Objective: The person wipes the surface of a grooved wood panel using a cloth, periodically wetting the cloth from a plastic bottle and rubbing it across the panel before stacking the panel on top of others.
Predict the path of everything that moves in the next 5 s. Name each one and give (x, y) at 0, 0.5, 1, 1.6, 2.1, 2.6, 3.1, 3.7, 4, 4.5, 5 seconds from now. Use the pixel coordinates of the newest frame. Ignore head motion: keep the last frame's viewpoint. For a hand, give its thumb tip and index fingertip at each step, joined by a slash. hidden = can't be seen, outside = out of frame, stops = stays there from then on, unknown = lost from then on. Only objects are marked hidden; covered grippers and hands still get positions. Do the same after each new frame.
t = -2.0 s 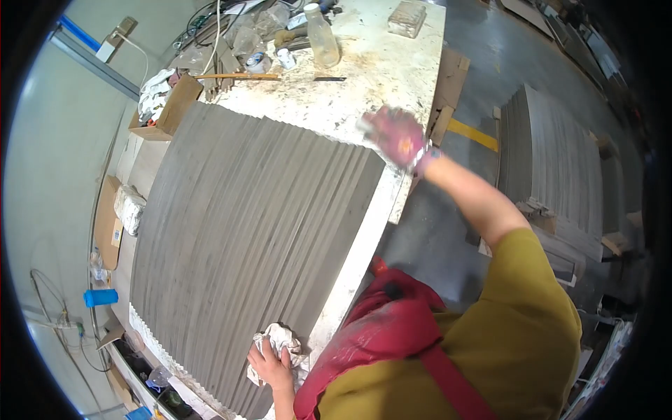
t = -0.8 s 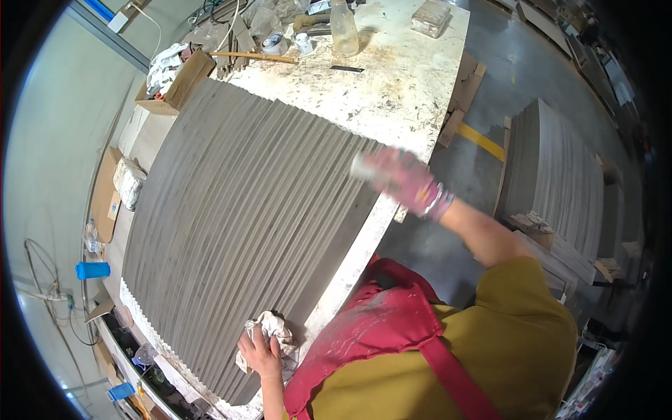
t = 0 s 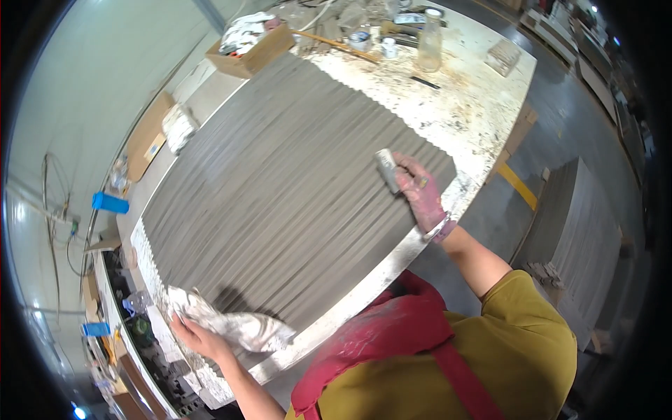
white cloth rag: (233, 323) (195, 304) (205, 296) (218, 303) (342, 133) (397, 112) (401, 81) (390, 90) (374, 80) stops
small grey sanding block: (386, 170) (227, 329) (155, 332) (166, 336) stops
stack of grey wood panels: (294, 194) (294, 194) (294, 194) (294, 194) (294, 194) (294, 194) (294, 194) (294, 194) (294, 194) (284, 204) (303, 204)
left hand: (183, 321)/(172, 312) (238, 338)/(214, 323) (159, 339)/(152, 336) (216, 326)/(200, 309) (303, 328)/(279, 299) (305, 326)/(279, 303) (309, 324)/(285, 305) (309, 323)/(291, 300) (255, 257)/(239, 237) (171, 173)/(160, 172) (189, 181)/(184, 189)
right hand: (395, 175)/(393, 157) (240, 334)/(219, 317) (238, 317)/(217, 288) (244, 322)/(223, 317) (375, 155)/(363, 138) (410, 123)/(406, 117) (420, 89)/(417, 87) (400, 95)/(395, 85) (311, 97)/(299, 83) (220, 121)/(224, 106) (239, 127)/(249, 114)

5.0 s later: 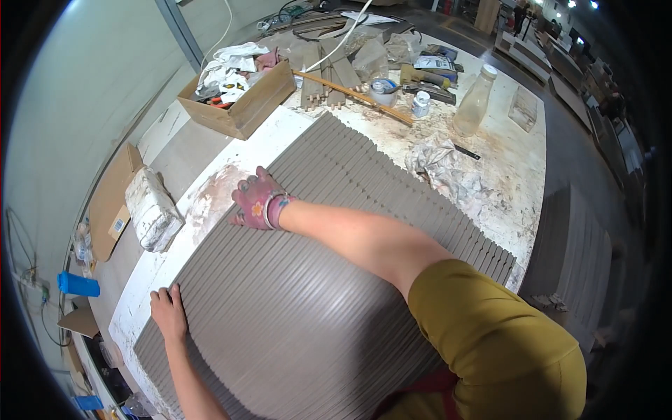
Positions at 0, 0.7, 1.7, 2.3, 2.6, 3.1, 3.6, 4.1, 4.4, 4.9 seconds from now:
white cloth rag: (441, 168) (441, 168) (441, 168) (441, 168) (441, 168) (442, 180) (469, 170) hidden outside outside
stack of grey wood panels: (310, 289) (310, 297) (291, 331) (285, 349) (298, 323) stops
left hand: (173, 289)/(168, 296) (175, 298)/(173, 301) (183, 284)/(181, 286) (196, 286)/(174, 285) (314, 351)/(278, 335) outside outside outside/(343, 419) (368, 419)/(338, 413) (379, 379)/(357, 364)
right hand: (233, 221)/(244, 198) (242, 229)/(249, 204) (301, 159)/(288, 147) (291, 156)/(286, 146) (283, 168)/(280, 154) (405, 154)/(394, 130) (443, 126)/(438, 112) (459, 397)/(439, 372) (440, 370)/(420, 351) (434, 380)/(417, 352)

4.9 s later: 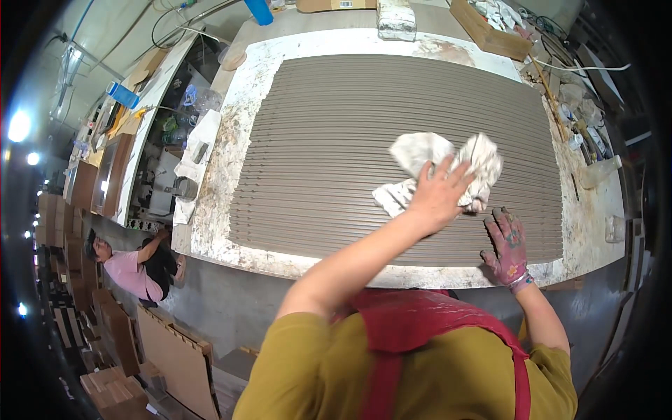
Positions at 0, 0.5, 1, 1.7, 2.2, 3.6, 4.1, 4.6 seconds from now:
white cloth rag: (443, 168) (399, 117) (301, 90) (435, 91) (345, 37) (521, 106) (551, 170) (576, 209)
left hand: (463, 208)/(472, 176) (404, 149)/(397, 113) (320, 99)/(314, 87) (440, 118)/(441, 92) (336, 52)/(331, 30) (339, 66)/(333, 60) (338, 66)/(333, 60) (410, 126)/(416, 108)
right hand: (480, 254)/(490, 223) (509, 227)/(516, 202) (525, 162)/(531, 146) (527, 163)/(532, 146) (509, 156)/(518, 138) (520, 109)/(523, 101) (557, 176)/(549, 174) (593, 199)/(589, 194)

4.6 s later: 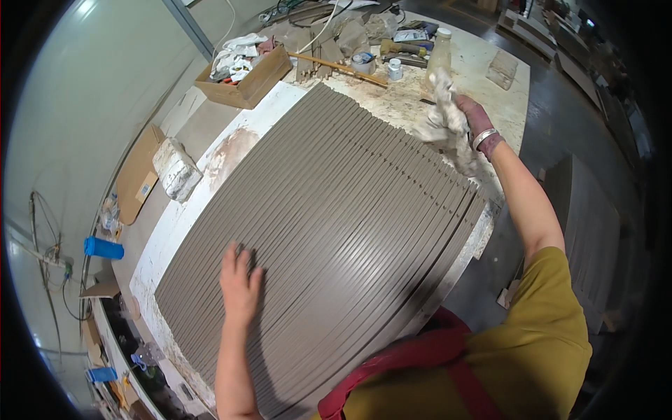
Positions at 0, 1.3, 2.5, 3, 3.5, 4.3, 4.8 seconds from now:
white cloth rag: (449, 126) (455, 172) (473, 127) (424, 30) (474, 83) (471, 131) (479, 135)
clear plastic bottle with white cap: (440, 57) (440, 57) (440, 57) (440, 57) (449, 86) (434, 74) (445, 77)
left hand: (254, 272)/(242, 254) (440, 168)/(437, 170) (470, 121)/(460, 112) (426, 104)/(416, 95) (462, 100)/(458, 78) (437, 88)/(451, 80) (448, 94)/(459, 89)
right hand: (454, 98)/(446, 97) (509, 129)/(494, 111) (491, 126)/(471, 121) (436, 53)/(428, 27) (482, 99)/(481, 75) (487, 125)/(472, 119) (498, 119)/(477, 113)

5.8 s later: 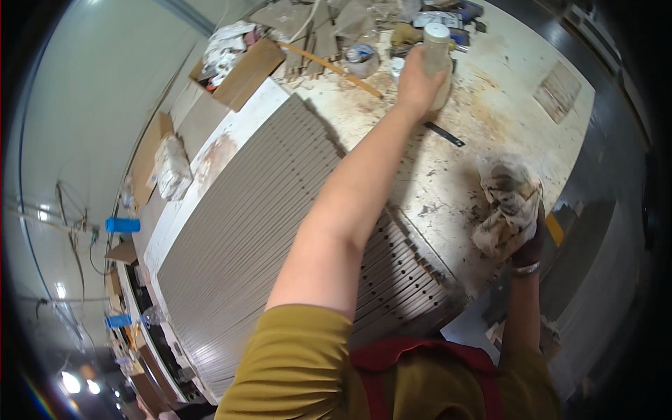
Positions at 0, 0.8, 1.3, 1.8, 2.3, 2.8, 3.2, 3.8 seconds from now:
white cloth rag: (506, 208) (311, 170) (358, 135) (311, 156) (307, 189) (287, 209) (305, 155) (332, 137)
clear plastic bottle with white cap: (436, 67) (402, 78) stops
left hand: (444, 76)/(414, 45) (224, 257)/(211, 244) (226, 253)/(213, 241) (235, 260)/(221, 243) (233, 255)/(219, 237) (201, 212)/(200, 211) stops
right hand: (542, 198)/(522, 182) (318, 185)/(317, 174) (343, 140)/(349, 133) (320, 169)/(323, 163) (312, 198)/(314, 191) (303, 199)/(310, 196) (320, 181)/(323, 171) (321, 147)/(330, 141)

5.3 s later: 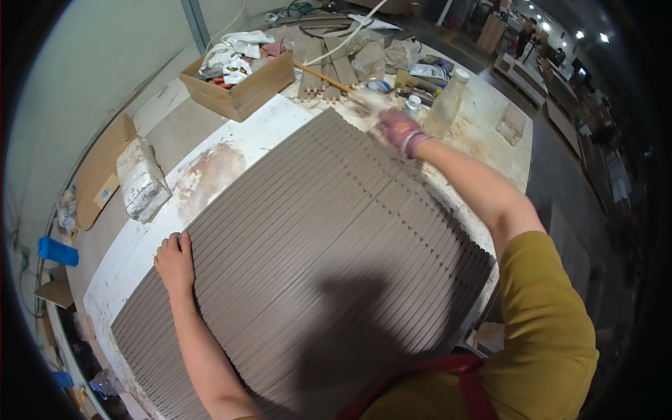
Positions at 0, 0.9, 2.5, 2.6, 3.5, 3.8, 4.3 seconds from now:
white cloth rag: (376, 110) (330, 101) (374, 135) (392, 145) (470, 262) (513, 235) (519, 214)
right hand: (353, 134)/(360, 133) (319, 110)/(319, 105) (363, 154)/(366, 152) (389, 138)/(389, 135) (516, 228)/(496, 217) (526, 240)/(503, 227) (536, 191)/(515, 193)

